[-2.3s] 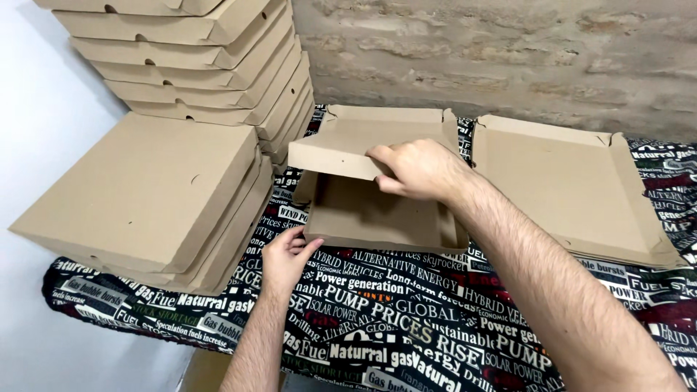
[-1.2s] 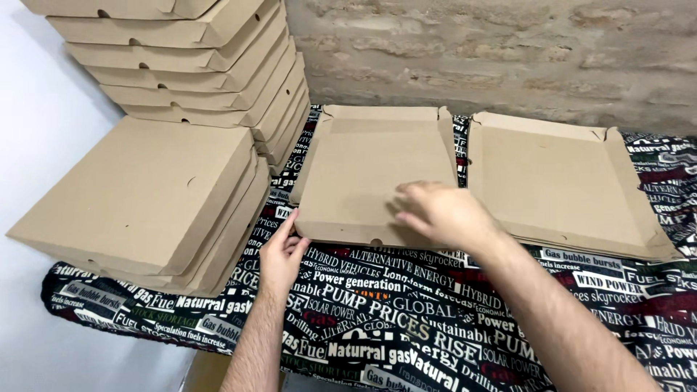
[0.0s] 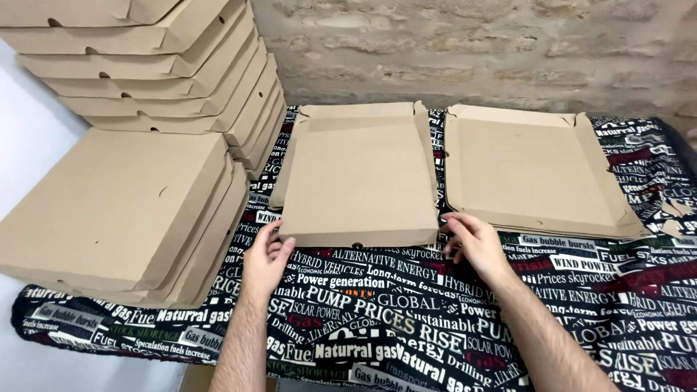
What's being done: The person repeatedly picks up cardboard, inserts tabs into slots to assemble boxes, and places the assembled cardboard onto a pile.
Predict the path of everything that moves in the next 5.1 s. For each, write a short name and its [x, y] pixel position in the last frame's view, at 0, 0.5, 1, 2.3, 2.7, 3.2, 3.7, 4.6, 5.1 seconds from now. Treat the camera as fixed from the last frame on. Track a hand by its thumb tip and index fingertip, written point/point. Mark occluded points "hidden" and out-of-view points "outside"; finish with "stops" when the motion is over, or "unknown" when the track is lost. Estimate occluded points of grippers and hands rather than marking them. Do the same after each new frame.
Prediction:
closed cardboard pizza box: [359, 182] [353, 190] [366, 200] [97, 211] [105, 189] [90, 194] stops
cardboard pizza box base: [359, 112] [359, 112] [359, 112] [359, 112] [359, 112] [359, 112] [351, 159] [353, 154] [410, 173]
left hand: [288, 242]/[277, 223] [276, 236]/[276, 226] [298, 245]/[273, 229] outside [3, 251]/outside [222, 225]/[207, 214] [363, 212]/[362, 208] [358, 196]/[355, 201] [443, 213]/[444, 202]
right hand: [448, 222]/[444, 217] [424, 226]/[425, 229] [451, 209]/[445, 213] [439, 225]/[433, 230] [433, 229]/[430, 234] [421, 239]/[420, 245] [416, 252]/[417, 255] [415, 255]/[417, 259] [456, 212]/[434, 213]

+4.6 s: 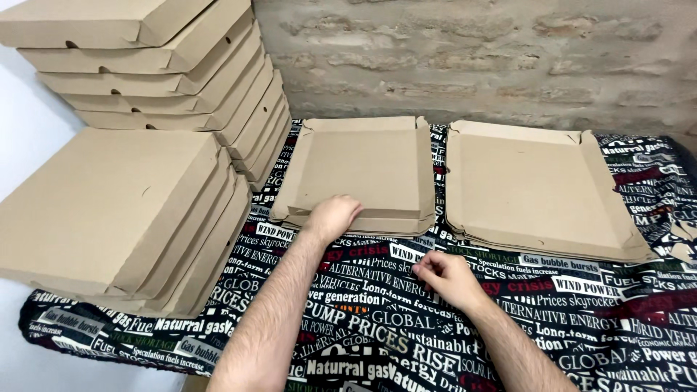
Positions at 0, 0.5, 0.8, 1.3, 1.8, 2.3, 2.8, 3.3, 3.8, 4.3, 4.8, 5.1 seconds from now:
cardboard pizza box base: [358, 169] [413, 190] [436, 200] [441, 201] [444, 202] [446, 204] [433, 242] [425, 207] [430, 203] [435, 200] [438, 200] [424, 207]
left hand: [362, 210]/[360, 214] [446, 230]/[447, 219] [473, 258]/[487, 242] [380, 273]/[368, 252] [382, 259]/[380, 258] [345, 242]/[344, 236] [337, 231]/[346, 229] [348, 241]/[342, 221] [366, 262]/[359, 232] [378, 265]/[366, 233] [351, 254]/[348, 229] [292, 235]/[282, 216]
right hand: [418, 271]/[420, 275] [459, 229]/[438, 229] [471, 227]/[464, 235] [490, 229]/[483, 234] [482, 231]/[475, 234] [507, 225]/[499, 226] [534, 213]/[508, 226] [469, 237]/[469, 226] [481, 233]/[479, 225] [473, 236]/[474, 226] [485, 233]/[479, 227] [524, 217]/[502, 222]

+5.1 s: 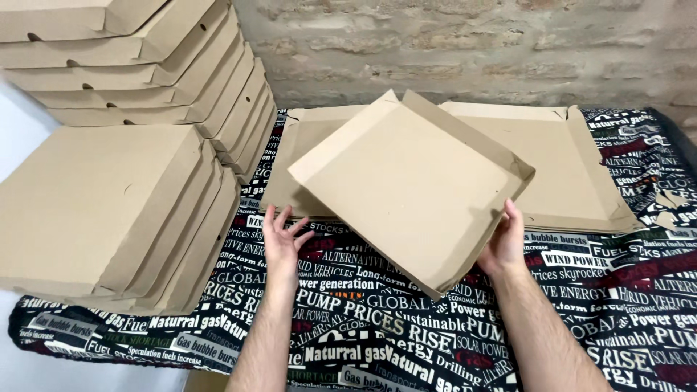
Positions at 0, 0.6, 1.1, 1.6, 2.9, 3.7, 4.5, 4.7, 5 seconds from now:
cardboard pizza box base: [412, 191] [341, 201] [342, 185] [379, 188] stops
cardboard pizza box lid with holes: [553, 163] [553, 163] [553, 163] [550, 155] [542, 152] [619, 185] outside outside hidden
left hand: [280, 226]/[269, 207] [293, 264]/[262, 239] [286, 251]/[263, 227] [356, 267]/[349, 243] [343, 268]/[338, 251] [458, 222]/[452, 201] [493, 225]/[485, 189] [488, 226]/[482, 209] [462, 219]/[455, 207]
right hand: [511, 195]/[489, 201] [413, 176]/[425, 173] [454, 196]/[461, 186] [483, 222]/[490, 207] [487, 217]/[485, 211] [552, 193]/[559, 194] [546, 210]/[555, 209] [538, 218]/[547, 213] [519, 264]/[521, 263]

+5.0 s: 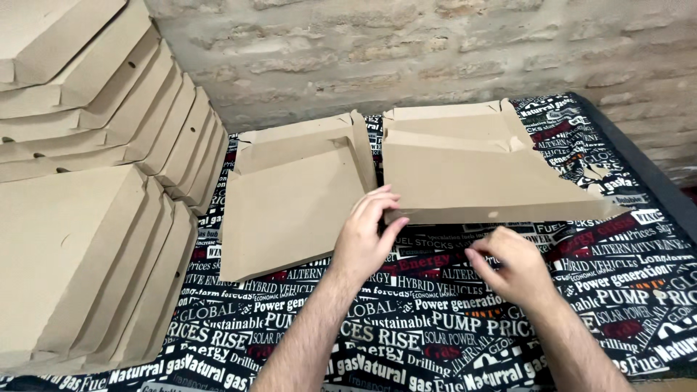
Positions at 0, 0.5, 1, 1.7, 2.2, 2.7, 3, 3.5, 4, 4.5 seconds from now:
cardboard pizza box lid with holes: [479, 180] [422, 190] [401, 178] [373, 186] [386, 232] [405, 174] [423, 166] [419, 171] [421, 167] [423, 161]
left hand: [406, 219]/[399, 209] [319, 235]/[310, 227] [313, 230]/[290, 205] [298, 225]/[295, 220] [293, 225]/[294, 217] [306, 228]/[311, 220] [373, 262]/[370, 244] [363, 250]/[356, 243] stops
right hand: [468, 253]/[470, 251] [522, 177]/[496, 188] [472, 183]/[459, 185] [480, 219]/[431, 179] [481, 196]/[463, 196] [492, 189]/[473, 184] [472, 197]/[471, 193] [464, 201]/[462, 200] [469, 201]/[468, 195] [467, 205]/[468, 197]

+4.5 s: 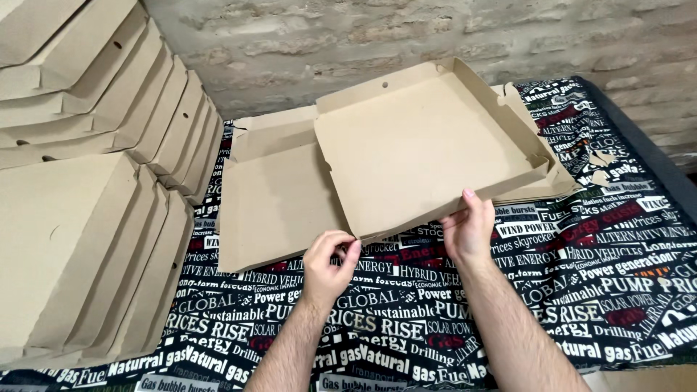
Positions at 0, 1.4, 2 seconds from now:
left hand: [358, 241]/[353, 240] [325, 232]/[313, 217] [369, 246]/[370, 244]
right hand: [468, 195]/[469, 187] [478, 178]/[473, 177] [463, 190]/[463, 187]

